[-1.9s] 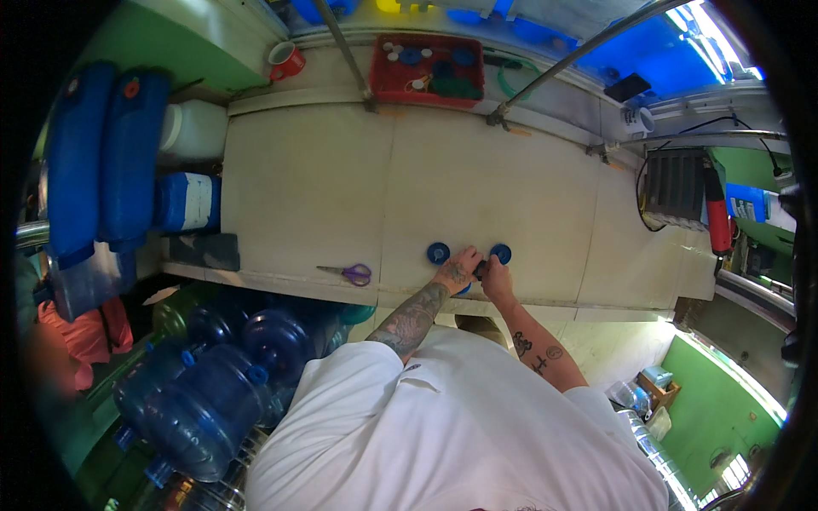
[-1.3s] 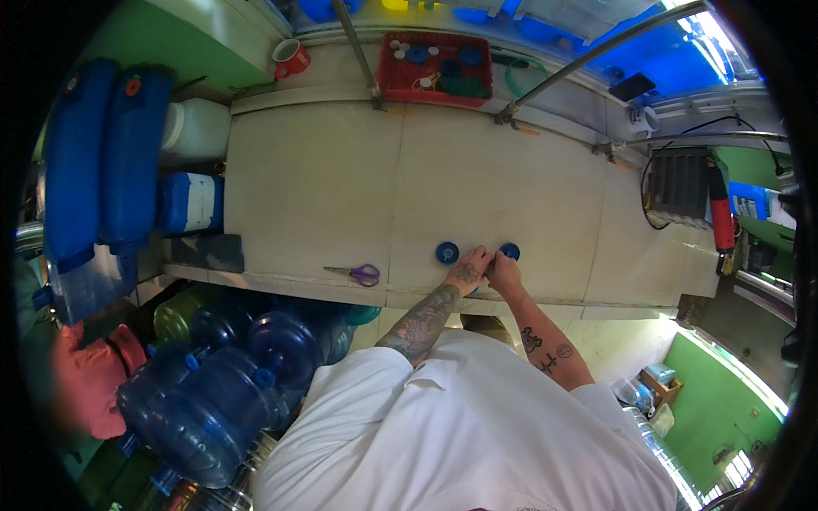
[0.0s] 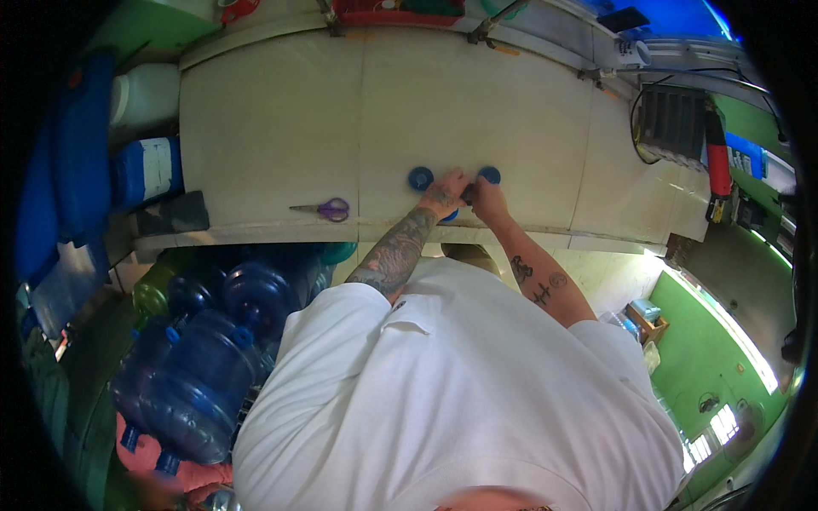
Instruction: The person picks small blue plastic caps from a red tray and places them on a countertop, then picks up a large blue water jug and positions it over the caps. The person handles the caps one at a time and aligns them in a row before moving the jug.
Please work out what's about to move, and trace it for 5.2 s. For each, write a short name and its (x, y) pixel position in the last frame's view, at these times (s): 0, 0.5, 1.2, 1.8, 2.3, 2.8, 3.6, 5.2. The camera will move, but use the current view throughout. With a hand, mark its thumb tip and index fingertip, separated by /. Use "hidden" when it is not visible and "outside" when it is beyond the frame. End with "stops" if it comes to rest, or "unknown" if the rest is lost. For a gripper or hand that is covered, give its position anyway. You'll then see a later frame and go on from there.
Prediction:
green scouring sponge: (432, 6) (432, 6) (432, 6) outside outside outside stops
plain navy cap: outside outside outside (360, 5) (360, 5) (357, 3) outside outside
left hand: (464, 206)/(465, 186) (437, 164)/(429, 139) (346, 130)/(314, 119) stops
right hand: (472, 195)/(476, 190) (471, 195)/(475, 191) outside (379, 4)/outside outside (370, 5)/outside outside outside

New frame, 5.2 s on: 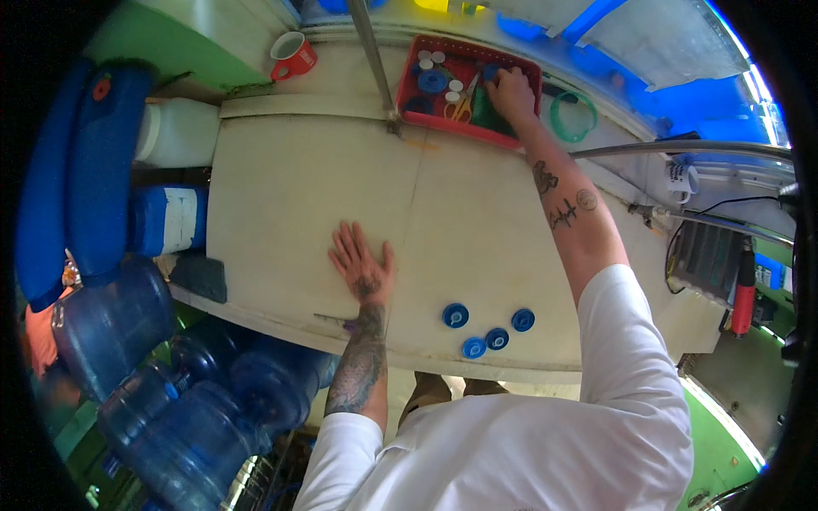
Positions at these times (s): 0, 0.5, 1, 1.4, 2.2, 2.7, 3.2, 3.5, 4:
dark blue cap with white mark: (455, 314) (455, 314) (455, 314) (455, 314) (455, 314) (455, 314) (473, 329) (483, 337) (457, 336)
right hand: (487, 84)/(496, 80) (482, 78)/(499, 65) (432, 106)/(431, 95) (441, 91)/(439, 86) (449, 75)/(447, 64) (509, 332)/(520, 311) (554, 373)/(564, 362) (539, 409)/(548, 402) (501, 351)/(507, 327)

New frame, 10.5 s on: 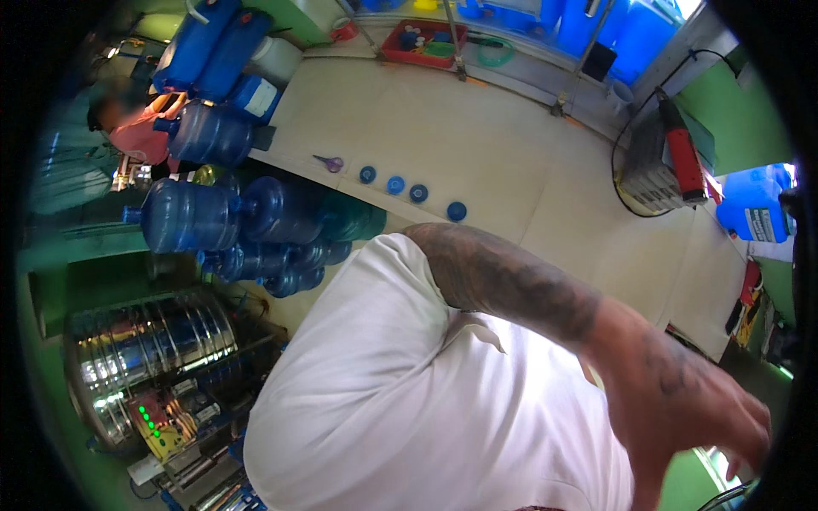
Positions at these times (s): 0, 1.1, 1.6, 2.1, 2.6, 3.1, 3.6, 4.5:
left hand: outside/(738, 477) (388, 220)/(388, 217) (396, 233)/(402, 214) (396, 232)/(401, 216) stops
right hand: (558, 299)/(578, 289) (516, 273)/(546, 274) stops

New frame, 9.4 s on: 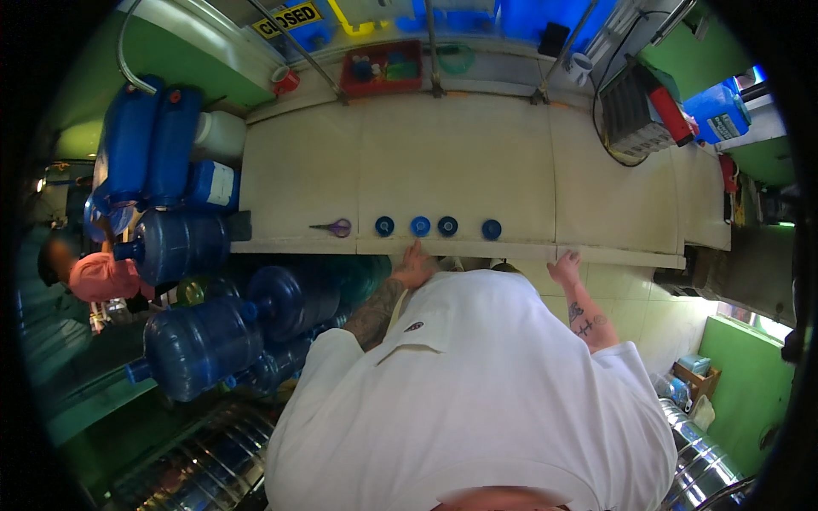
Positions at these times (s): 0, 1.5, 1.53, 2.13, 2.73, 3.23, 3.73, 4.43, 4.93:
green plastic ring: (454, 59) (454, 59) (454, 59) (454, 59) (474, 66) (493, 107) (401, 238) (293, 82) (293, 82)
left hand: (434, 274)/(428, 258) (436, 270)/(428, 254) (436, 270)/(428, 254) (438, 343)/(427, 342) (459, 333)/(447, 331) (444, 291)/(437, 286) (395, 230)/(395, 233) (359, 218)/(329, 190) (358, 221)/(327, 189)
right hand: (546, 265)/(571, 252) (547, 254)/(562, 246) (548, 249)/(562, 242) (468, 98)/(473, 82) (471, 96)/(471, 87) (486, 120)/(483, 117) (444, 211)/(440, 201) (408, 104)/(412, 99) (394, 75)/(394, 70)

